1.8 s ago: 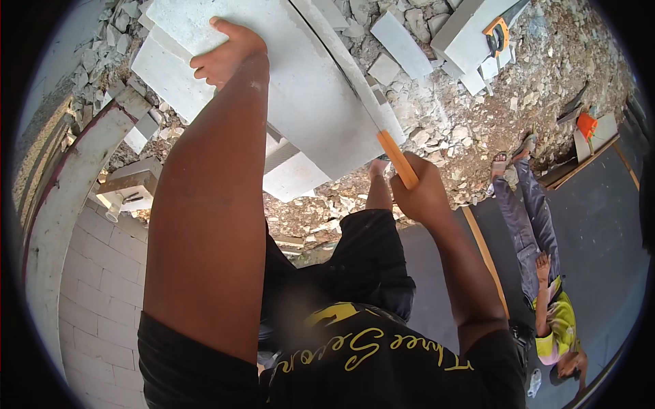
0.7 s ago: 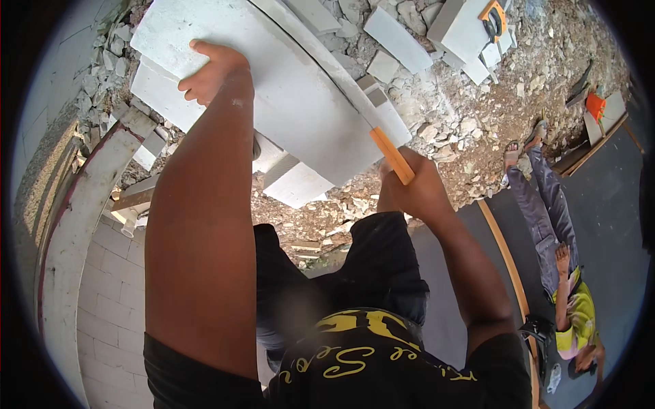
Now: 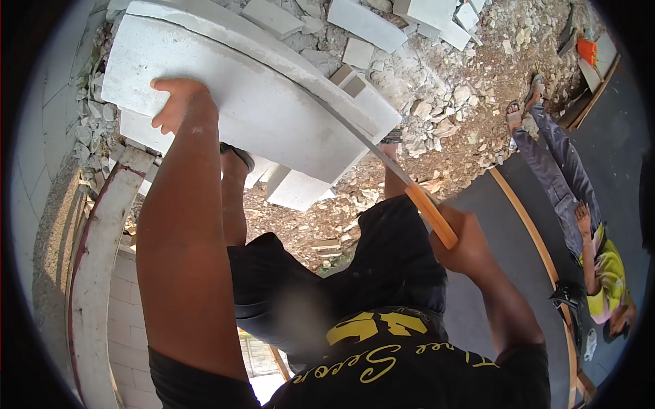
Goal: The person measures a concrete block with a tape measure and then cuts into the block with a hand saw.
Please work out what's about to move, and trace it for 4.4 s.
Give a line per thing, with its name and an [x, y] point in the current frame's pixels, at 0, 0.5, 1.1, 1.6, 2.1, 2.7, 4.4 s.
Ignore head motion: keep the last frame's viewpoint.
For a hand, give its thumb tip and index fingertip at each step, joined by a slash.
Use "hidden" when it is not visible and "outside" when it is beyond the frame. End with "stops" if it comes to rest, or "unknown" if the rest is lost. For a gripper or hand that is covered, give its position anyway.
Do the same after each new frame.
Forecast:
hand saw with orange wooden handle: [384, 158] [384, 156] [350, 119] [360, 128] [369, 143] [410, 186] [366, 136]
large light gray concrete block: [241, 97] [242, 100] [254, 98] [259, 101] [254, 105] [251, 105] hidden
left hand: [156, 84]/[169, 117] [162, 70]/[171, 105] [165, 74]/[172, 110] [158, 77]/[165, 114] [156, 78]/[163, 115] [152, 82]/[162, 119] unknown
right hand: [427, 222]/[429, 215] [422, 216]/[424, 209] [388, 166]/[392, 166] [400, 178]/[402, 179] [416, 196]/[419, 193] [451, 248]/[453, 249] [409, 199]/[412, 192]

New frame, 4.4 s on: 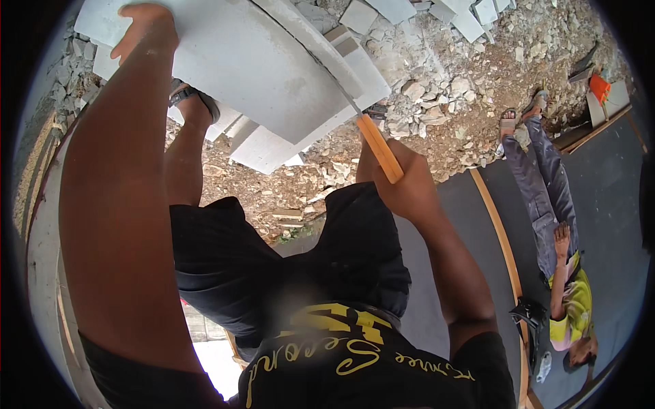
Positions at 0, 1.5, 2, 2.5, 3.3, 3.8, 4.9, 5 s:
hand saw with orange wooden handle: [351, 103] [386, 165] [389, 169] [389, 159] [380, 152] [401, 162] [369, 104] [367, 125]
large light gray concrete block: hidden [219, 49] [211, 49] [224, 44] [221, 53] [247, 57] [257, 47] [241, 55]
right hand: [386, 183]/[391, 177] [410, 239]/[413, 229] [421, 248]/[426, 244] [418, 233]/[423, 232] [422, 222]/[423, 221] [432, 241]/[432, 239] [399, 167]/[404, 165] [403, 181]/[407, 178]

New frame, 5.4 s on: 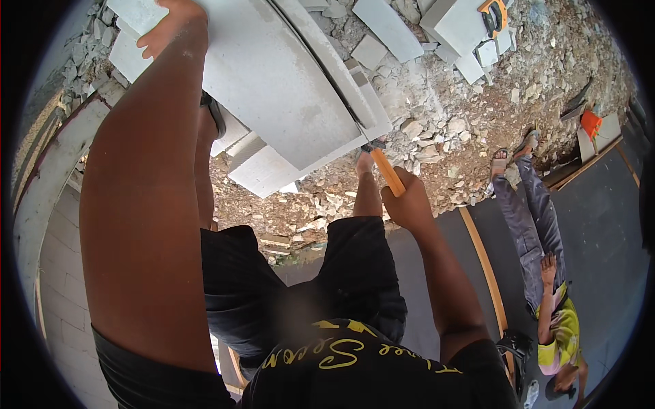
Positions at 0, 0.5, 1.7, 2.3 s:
hand saw with orange wooden handle: [362, 133] [376, 141] [376, 165] [359, 130]
large light gray concrete block: [254, 63] [241, 60] [229, 68] [227, 69]
left hand: [162, 1]/[145, 46] [158, 5]/[145, 47] [147, 7]/[140, 44] [156, 21]/[145, 61]
right hand: [394, 199]/[397, 198] [408, 203]/[410, 201] [415, 216]/[412, 208] [392, 185]/[391, 178]

